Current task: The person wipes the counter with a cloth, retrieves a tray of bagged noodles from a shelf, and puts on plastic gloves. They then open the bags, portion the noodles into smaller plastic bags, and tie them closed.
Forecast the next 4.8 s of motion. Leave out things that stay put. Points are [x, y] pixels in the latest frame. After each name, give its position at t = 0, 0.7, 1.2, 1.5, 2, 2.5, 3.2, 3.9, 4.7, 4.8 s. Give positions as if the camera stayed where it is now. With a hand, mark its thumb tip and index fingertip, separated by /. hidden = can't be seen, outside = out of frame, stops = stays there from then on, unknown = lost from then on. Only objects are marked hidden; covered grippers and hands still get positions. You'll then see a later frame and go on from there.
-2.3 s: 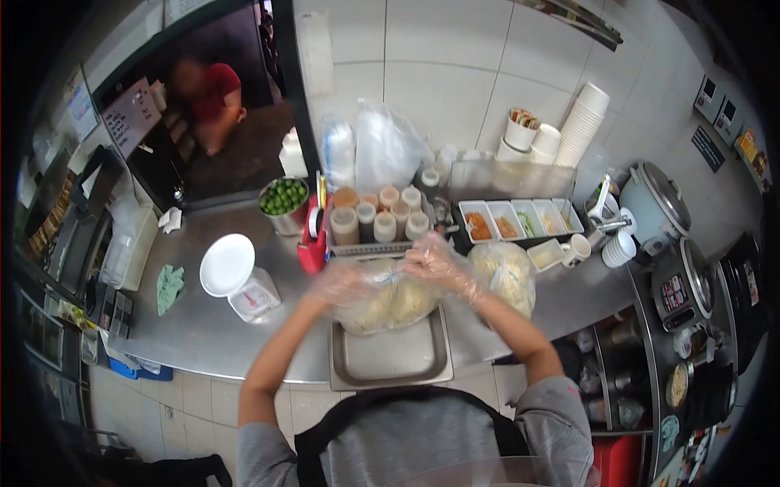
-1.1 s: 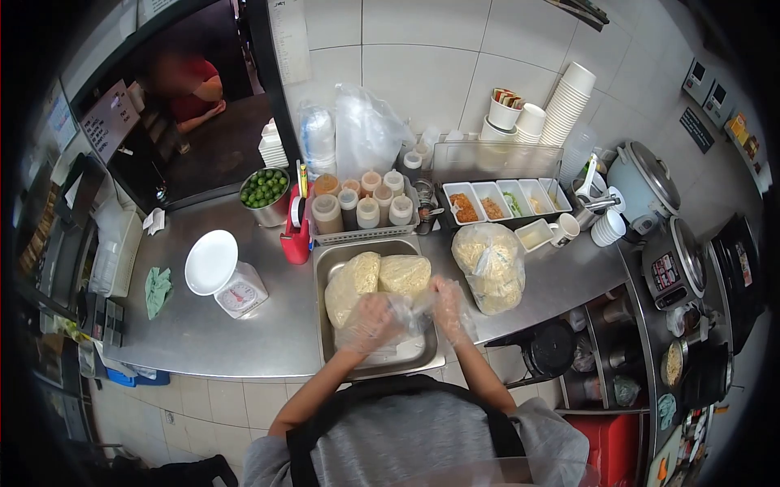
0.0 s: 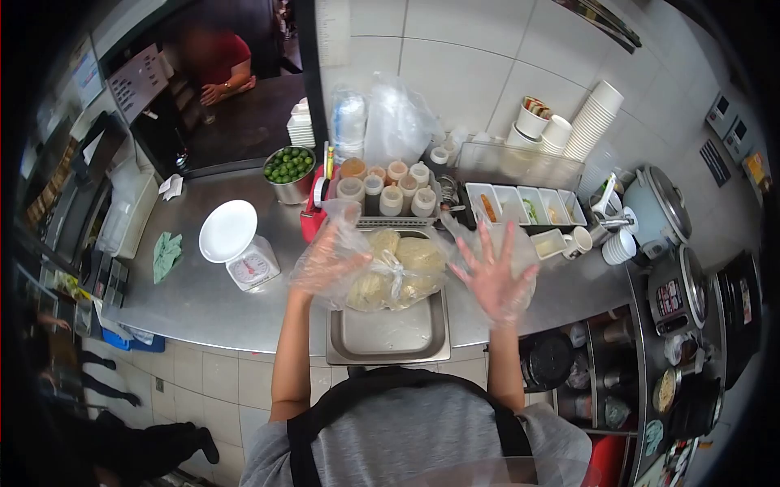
bundle of yellow noodles: [419, 258] [419, 258] [419, 258] [419, 258] [419, 258] [419, 258] [415, 264] [406, 268] [424, 277] [428, 285]
large clear plastic bag: [392, 273] [392, 273] [392, 273] [392, 273] [392, 273] [392, 273] [374, 278] stops
clear plastic noodle bag: [419, 258] [419, 258] [419, 258] [419, 258] [419, 258] [419, 258] [415, 264] [406, 268] [424, 277] [428, 285]
left hand: [365, 246]/[361, 220] [426, 304]/[426, 295] [426, 260]/[413, 256] [417, 271]/[412, 260] [289, 207]/[306, 183] [327, 207]/[321, 181] [378, 319]/[385, 309] [390, 317]/[391, 304] [405, 321]/[403, 307] [408, 317]/[405, 300]
right hand: [542, 266]/[507, 222] [506, 200]/[488, 169] [457, 177]/[509, 168] [486, 178]/[493, 156] [337, 280]/[328, 271] [367, 308]/[359, 300] [411, 277]/[397, 264] [410, 292]/[387, 264] [421, 273]/[433, 250] [435, 286]/[443, 262]

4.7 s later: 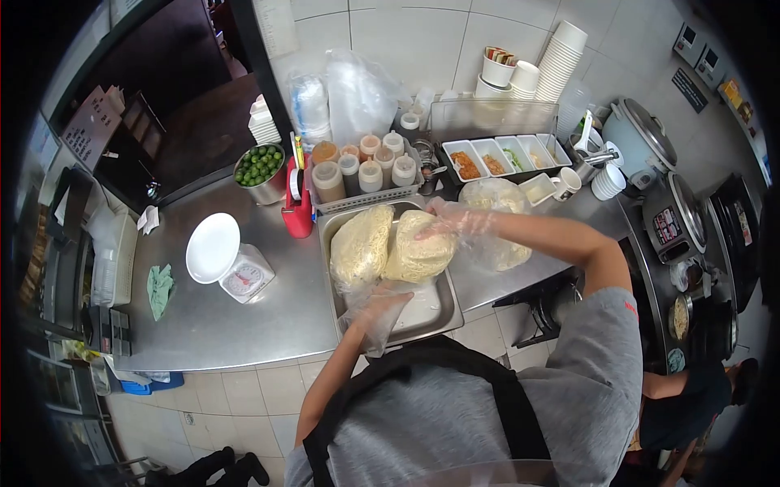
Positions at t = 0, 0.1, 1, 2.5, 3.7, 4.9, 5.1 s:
bundle of yellow noodles: [420, 247] [426, 254] [423, 262] [408, 301] [394, 311] [403, 303] [418, 316]
clear plastic noodle bag: [420, 247] [426, 254] [423, 262] [404, 294] [386, 293] [397, 289] [415, 298]
left hand: [412, 296]/[406, 281] [413, 291]/[406, 274] [364, 251]/[389, 253] [407, 322]/[401, 285] [388, 288]/[388, 276] [434, 307]/[423, 285] [421, 295]/[418, 275]
right hand: [418, 243]/[424, 217] [434, 254]/[436, 227] [458, 279]/[452, 223] [404, 299]/[405, 292] [397, 288]/[390, 282] [384, 233]/[388, 225] [383, 216]/[392, 209]

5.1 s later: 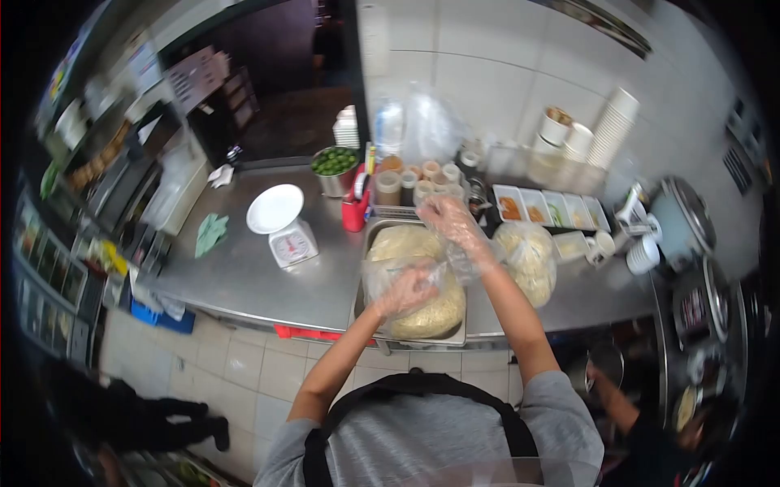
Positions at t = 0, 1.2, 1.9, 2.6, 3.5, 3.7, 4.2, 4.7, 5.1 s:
bundle of yellow noodles: [427, 307] [391, 257] [425, 293] [435, 300] stops
large clear plastic bag: [402, 250] [402, 250] [402, 250] [402, 250] [402, 250] [403, 250] [403, 250] [399, 242] [392, 222]
clear plastic noodle bag: [429, 292] [396, 255] [427, 279] [434, 290] [423, 268] [409, 231] [467, 230] [454, 247] [432, 253]
left hand: [435, 290]/[437, 275] [356, 233]/[358, 233] [417, 263]/[418, 262] [406, 282]/[410, 279] [387, 266]/[399, 263] [400, 233]/[412, 231] [398, 264]/[395, 257] [397, 197]/[401, 199] [406, 174]/[411, 180]
right hand: [421, 214]/[430, 213] [428, 251]/[425, 238] [445, 290]/[460, 264] [462, 285]/[459, 283] [448, 243]/[453, 222] [424, 248]/[427, 221] [477, 220]/[481, 213] [436, 239]/[438, 229] [414, 243]/[400, 220]

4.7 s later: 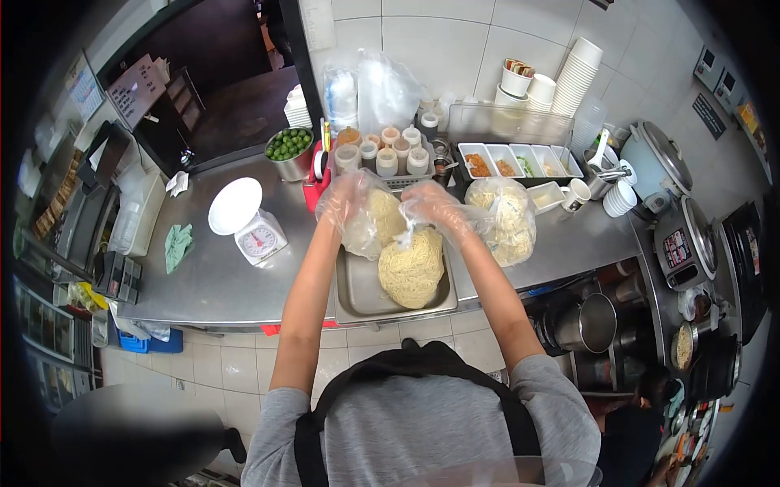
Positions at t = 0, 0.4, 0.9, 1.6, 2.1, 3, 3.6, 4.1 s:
bundle of yellow noodles: [375, 219] [362, 219] [384, 213] [363, 228] [363, 228] [368, 225] [363, 234] [352, 257]
large clear plastic bag: [368, 217] [358, 197] [354, 201] [336, 153] [325, 181] [287, 273] [295, 280] [295, 280]
clear plastic noodle bag: [427, 213] [405, 223] [421, 227] [415, 204] hidden hidden hidden hidden
clear plastic noodle bag: hidden hidden [384, 213] [363, 228] [363, 228] [370, 221] [359, 224] [343, 243]
left hand: [359, 170]/[363, 171] [366, 144]/[371, 150] [348, 157]/[350, 162] [315, 96]/[323, 98] [298, 168]/[316, 165] [294, 266]/[257, 243] [362, 209]/[356, 176] [366, 216]/[350, 200]
right hand: [407, 207]/[407, 196] [384, 216]/[366, 194] [414, 221]/[409, 200] [418, 199]/[413, 189] [338, 146]/[320, 144] [382, 210]/[395, 207] [353, 185]/[349, 174] [349, 178]/[351, 176]

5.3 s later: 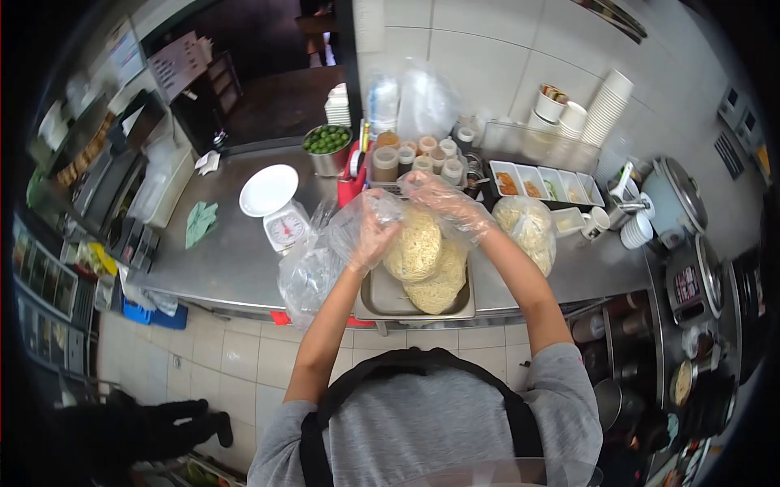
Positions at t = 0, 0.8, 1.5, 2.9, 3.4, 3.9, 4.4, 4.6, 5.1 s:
bundle of yellow noodles: [413, 243] [445, 257] [418, 229] [409, 231] [413, 230] [406, 224] [407, 234] [405, 229] [401, 226]
clear plastic noodle bag: [408, 231] [449, 243] [418, 239] [414, 237] [415, 241] [408, 224] [408, 221] [406, 218] [404, 212]
left hand: [399, 224]/[387, 196] [421, 235]/[429, 210] [384, 232]/[397, 218] [411, 260]/[410, 241] [410, 280]/[409, 265] [380, 251]/[381, 239] [411, 203]/[404, 200] [409, 194]/[406, 200] [402, 188]/[402, 193]
right hand: [409, 197]/[408, 190] [407, 192]/[417, 188] [417, 181]/[413, 171] [410, 189]/[411, 187] [413, 189]/[417, 192] [419, 182]/[419, 177] [413, 189]/[414, 187] [422, 197]/[421, 193] [408, 186]/[411, 182]

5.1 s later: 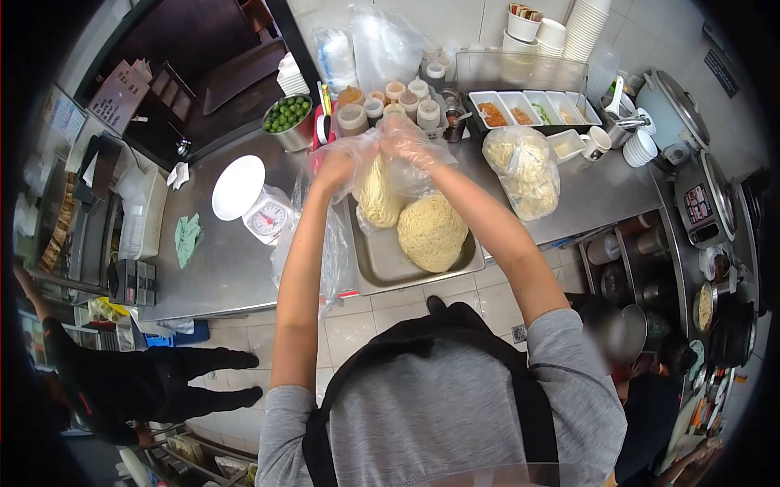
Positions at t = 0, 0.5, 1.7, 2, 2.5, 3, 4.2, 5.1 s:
bundle of yellow noodles: [380, 192] [380, 191] [379, 187] [385, 197] [390, 222] stops
large clear plastic bag: [311, 256] [311, 256] [311, 256] [311, 256] [311, 256] [311, 256] [296, 256] [382, 375]
clear plastic noodle bag: [378, 177] [378, 176] [378, 173] [383, 175] [392, 158] [308, 185] [294, 210] hidden
left hand: [373, 146]/[375, 152] [369, 152]/[364, 154] [357, 181]/[357, 181] [366, 176]/[363, 178] [367, 153]/[375, 152] [246, 285]/[239, 273] [300, 298]/[297, 290] [349, 357]/[374, 346]
right hand: [380, 142]/[384, 136] [387, 142]/[393, 142] [394, 150]/[386, 149] [388, 153]/[389, 154] [408, 137]/[400, 145] [315, 155]/[302, 151] [302, 193]/[305, 192] [449, 393]/[445, 382]

